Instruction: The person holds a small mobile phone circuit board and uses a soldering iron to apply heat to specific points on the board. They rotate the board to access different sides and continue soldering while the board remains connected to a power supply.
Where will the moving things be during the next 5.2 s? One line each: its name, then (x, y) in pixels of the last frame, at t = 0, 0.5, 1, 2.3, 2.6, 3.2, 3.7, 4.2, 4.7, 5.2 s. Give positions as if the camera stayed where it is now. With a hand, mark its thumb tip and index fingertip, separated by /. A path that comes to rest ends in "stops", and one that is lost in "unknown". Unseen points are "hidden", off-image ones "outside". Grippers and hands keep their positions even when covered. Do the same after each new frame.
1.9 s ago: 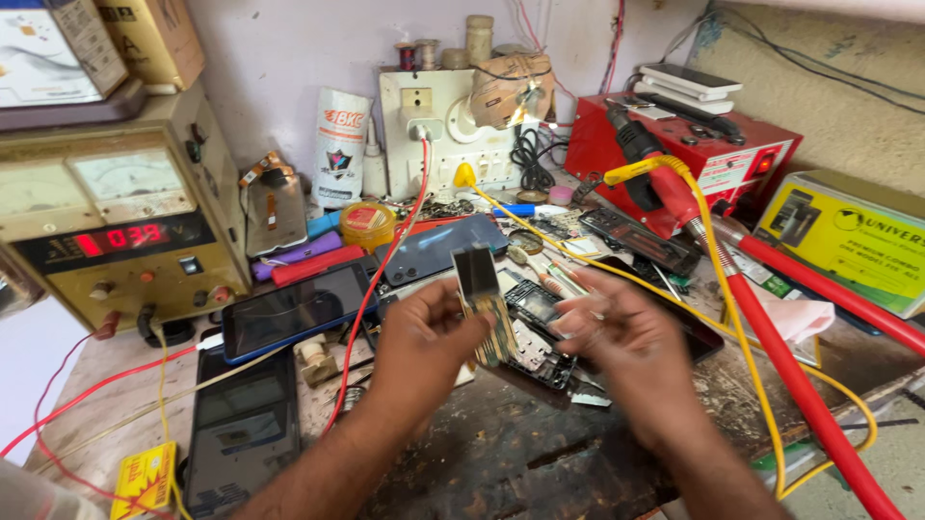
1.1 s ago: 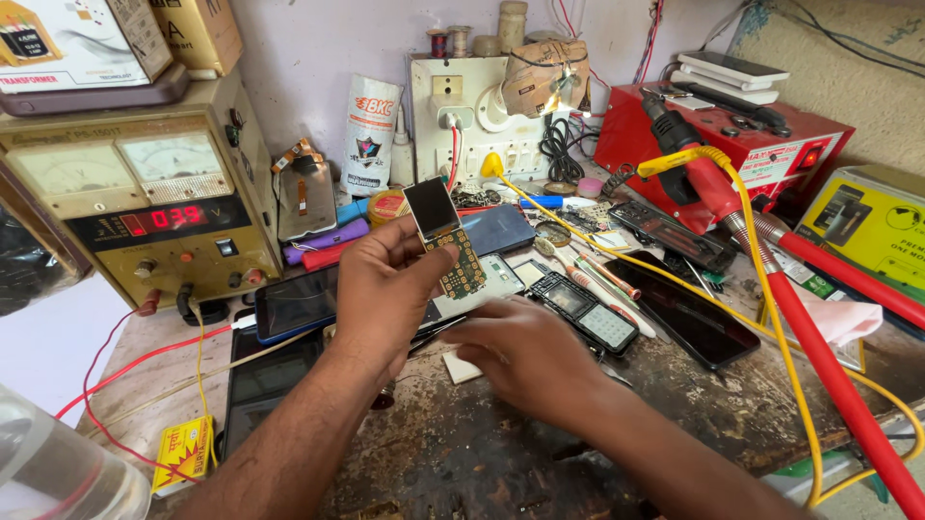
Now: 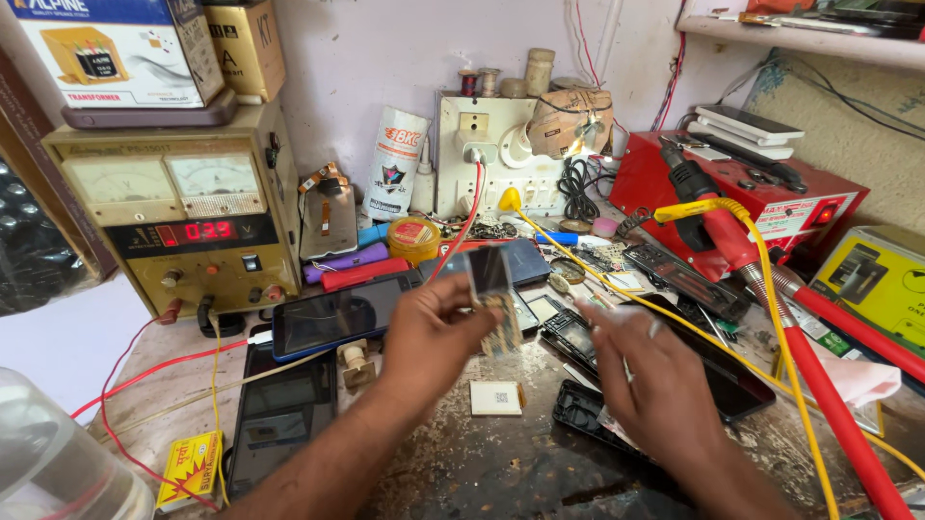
small phone circuit board with screen: (494, 300) (517, 321) (520, 322) (523, 326) (521, 326) (518, 328) stops
left hand: (500, 317)/(500, 288) (523, 339)/(523, 304) (526, 340)/(526, 307) (525, 345)/(530, 310) (524, 344)/(530, 311) (521, 346)/(527, 310) (521, 348)/(527, 314) stops
right hand: (598, 335)/(585, 299) (607, 400)/(577, 355) (608, 394)/(574, 354) (608, 399)/(577, 357) (606, 403)/(574, 358) (606, 401)/(571, 361) (610, 408)/(570, 363) stops

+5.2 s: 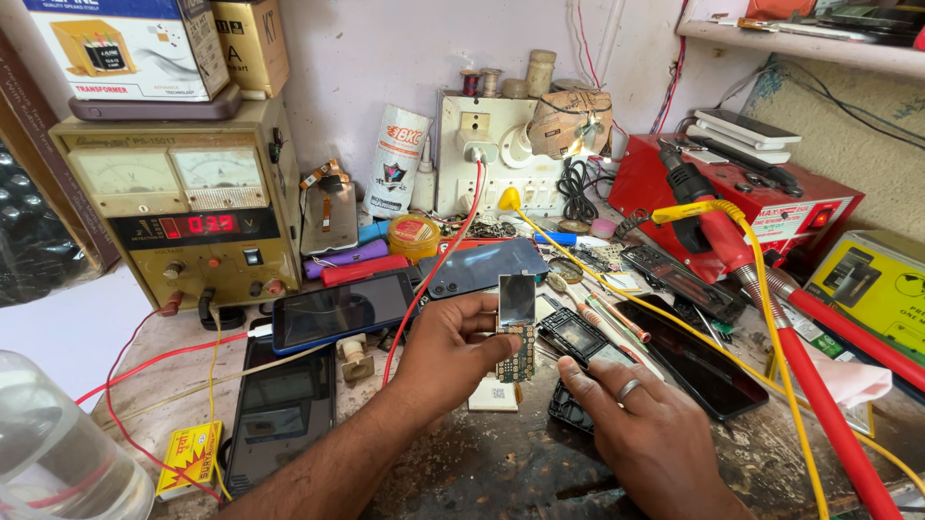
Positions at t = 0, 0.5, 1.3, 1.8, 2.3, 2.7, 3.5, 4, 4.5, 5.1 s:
small phone circuit board with screen: (516, 328) (517, 329) (517, 331) (517, 331) (515, 331) (517, 332) (517, 329) (524, 321) (536, 312) (531, 318)
metal tweezers: hidden hidden hidden hidden hidden hidden hidden hidden (600, 375) (575, 399)
left hand: (517, 345)/(525, 313) (518, 347)/(522, 313) (517, 348)/(523, 316) (519, 348)/(524, 316) (516, 347)/(520, 313) (517, 347)/(521, 317) (518, 344)/(525, 310) (530, 332)/(532, 310) (537, 331)/(527, 299) (542, 346)/(526, 307)
right hand: (602, 407)/(563, 361) (602, 409)/(563, 364) (600, 411)/(563, 363) (600, 414)/(564, 364) (598, 414)/(563, 364) (600, 413)/(563, 365) (604, 372)/(601, 341) (541, 391)/(549, 346) (560, 377)/(562, 342) (570, 396)/(557, 351)

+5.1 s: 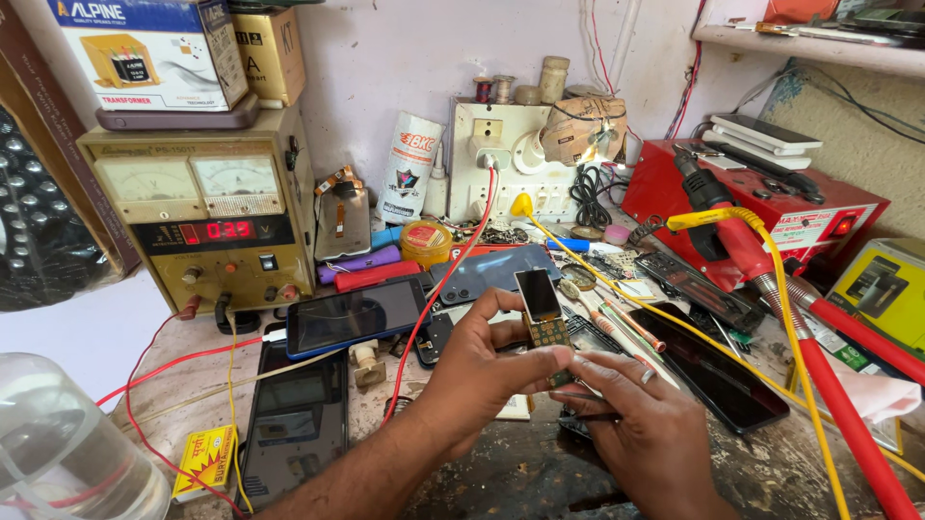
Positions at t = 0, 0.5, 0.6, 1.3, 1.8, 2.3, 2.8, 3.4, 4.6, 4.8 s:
small phone circuit board with screen: (545, 326) (544, 333) (540, 333) (538, 347) (540, 353) stops
left hand: (556, 355)/(539, 315) (552, 358)/(540, 320) (545, 359)/(535, 323) (545, 371)/(535, 335) (545, 376)/(533, 342) stops
right hand: (585, 406)/(571, 361) (567, 409)/(568, 366) (563, 410)/(577, 363) (629, 396)/(599, 364) (633, 417)/(592, 381) (625, 418)/(588, 382) (622, 417)/(587, 385) (620, 421)/(585, 386) (626, 424)/(586, 387) (626, 426)/(587, 386)

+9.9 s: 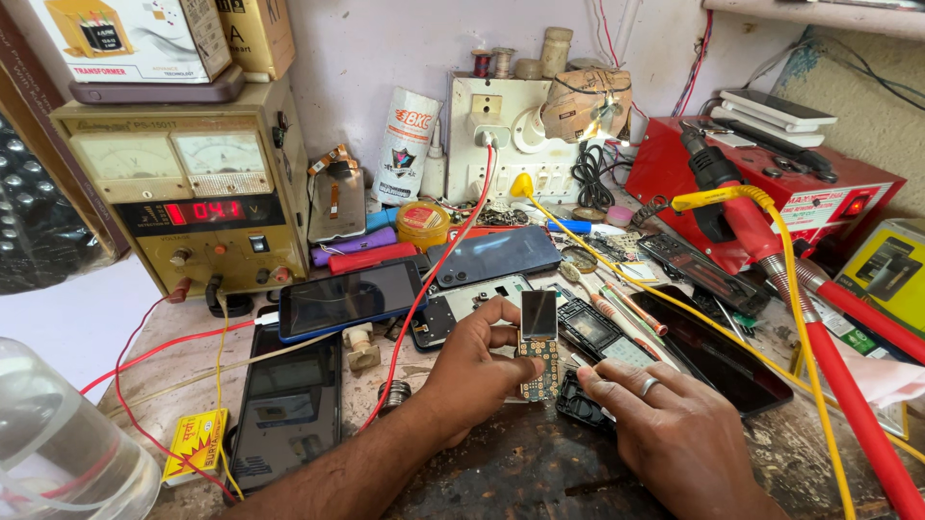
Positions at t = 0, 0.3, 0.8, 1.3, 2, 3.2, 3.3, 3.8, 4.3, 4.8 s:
small phone circuit board with screen: (538, 344) (538, 342) (550, 326) (566, 321) (564, 322) (569, 323) stops
metal tweezers: hidden hidden hidden (636, 387) (638, 388) (600, 423) stops
left hand: (542, 367)/(534, 331) (542, 366)/(536, 330) (556, 355)/(541, 311) (564, 340)/(553, 296) (562, 326)/(545, 296) (572, 343)/(561, 306) (569, 344)/(557, 306) (572, 346)/(551, 304) (571, 351)/(549, 309) (574, 356)/(557, 313)
right hand: (623, 414)/(585, 373) (621, 412)/(583, 371) (564, 405)/(584, 359) (594, 393)/(597, 358) (595, 386)/(597, 353) (583, 396)/(589, 361) (577, 399)/(585, 364) (572, 401)/(583, 363) stops

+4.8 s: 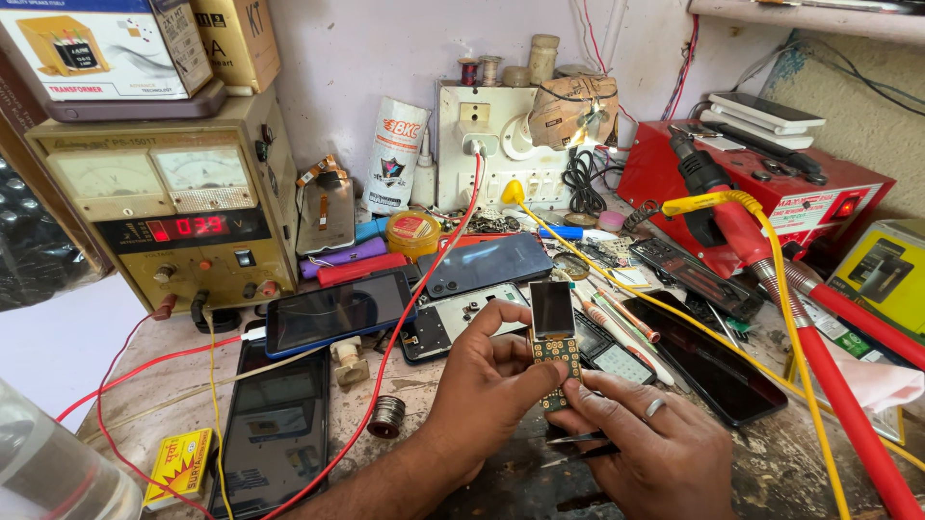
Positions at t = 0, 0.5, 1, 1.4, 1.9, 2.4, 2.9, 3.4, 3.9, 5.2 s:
metal tweezers: (587, 443) (637, 438) (688, 432) (687, 388) (716, 387) (690, 368) (687, 371) (692, 375) stops
left hand: (563, 369)/(545, 325) (545, 365)/(526, 325) (560, 377)/(544, 336) (551, 369)/(534, 325) (557, 370)/(539, 328) (563, 373)/(541, 332) (565, 374)/(544, 338) stops
right hand: (559, 413)/(570, 381) (589, 407)/(624, 359) (721, 406)/(664, 370) (687, 394)/(671, 362) (656, 379)/(641, 356) (645, 364)/(630, 356) (640, 366)/(632, 360) (637, 369)/(631, 360) (629, 374)/(630, 362) (625, 377)/(627, 366)

